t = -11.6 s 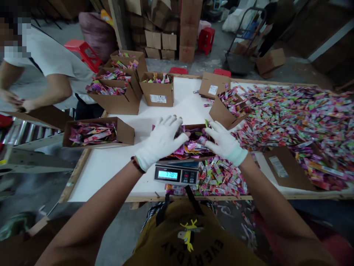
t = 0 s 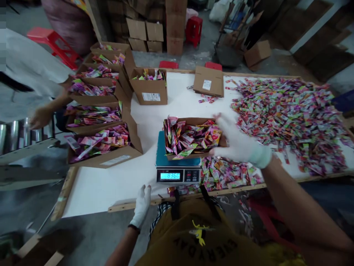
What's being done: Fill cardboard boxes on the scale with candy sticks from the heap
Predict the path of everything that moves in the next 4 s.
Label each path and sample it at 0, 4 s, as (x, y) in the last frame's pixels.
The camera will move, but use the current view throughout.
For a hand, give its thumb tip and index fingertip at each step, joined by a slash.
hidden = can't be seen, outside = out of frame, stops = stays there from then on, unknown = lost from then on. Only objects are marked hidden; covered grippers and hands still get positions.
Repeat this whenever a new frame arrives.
open cardboard box of candy: (192, 138) (174, 145)
left hand: (148, 187)/(147, 185) (129, 165)/(134, 160)
right hand: (209, 152)/(211, 118) (205, 152)/(202, 149)

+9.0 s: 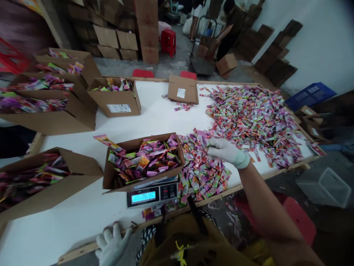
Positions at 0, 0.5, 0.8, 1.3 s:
small bunch of candy sticks: hidden (198, 181) (209, 146) (193, 142)
right hand: (202, 152)/(201, 153) (201, 185)/(198, 181) (206, 154)/(207, 156) (200, 149)/(196, 148)

